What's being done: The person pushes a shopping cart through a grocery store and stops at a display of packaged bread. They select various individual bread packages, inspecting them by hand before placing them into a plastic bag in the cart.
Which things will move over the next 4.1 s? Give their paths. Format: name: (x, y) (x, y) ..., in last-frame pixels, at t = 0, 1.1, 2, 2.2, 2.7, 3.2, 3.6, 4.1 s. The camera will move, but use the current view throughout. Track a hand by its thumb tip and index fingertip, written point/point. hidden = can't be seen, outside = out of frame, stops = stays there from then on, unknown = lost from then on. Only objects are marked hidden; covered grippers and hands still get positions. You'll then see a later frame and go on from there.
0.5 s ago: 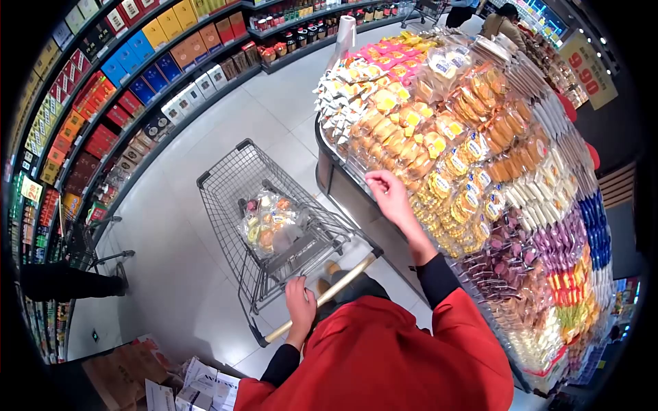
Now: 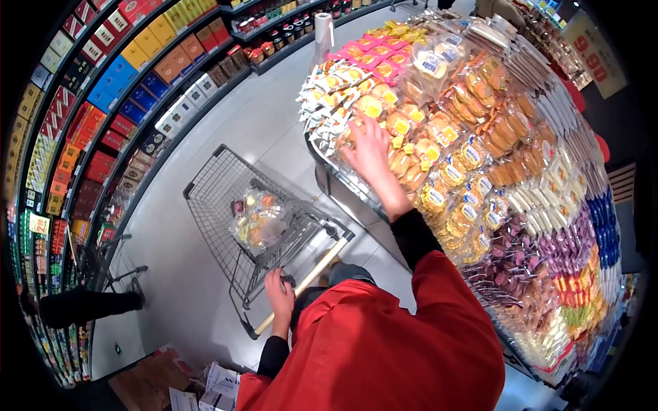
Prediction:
wire shopping cart: (262, 231) (251, 230) (251, 230) (251, 230) (242, 224) (232, 209) (227, 203) (228, 196)
clear bread package with yellow label: (362, 125) (250, 219) (196, 292) (192, 269) (229, 188) (224, 168) stops
white and orange snack package: hidden hidden hidden hidden hidden hidden (318, 85) (345, 87)
left hand: (285, 284)/(280, 270) (244, 259)/(256, 244) (226, 279)/(226, 274) (225, 275)/(225, 269) (259, 271)/(255, 267) (245, 259)/(246, 254) (231, 246)/(233, 245) (226, 231)/(229, 234)
right hand: (345, 149)/(350, 126) (285, 225)/(282, 206) (244, 284)/(237, 263) (241, 260)/(238, 245) (247, 195)/(253, 193) (246, 190)/(248, 190) (238, 151)/(238, 148) (327, 100)/(341, 79)

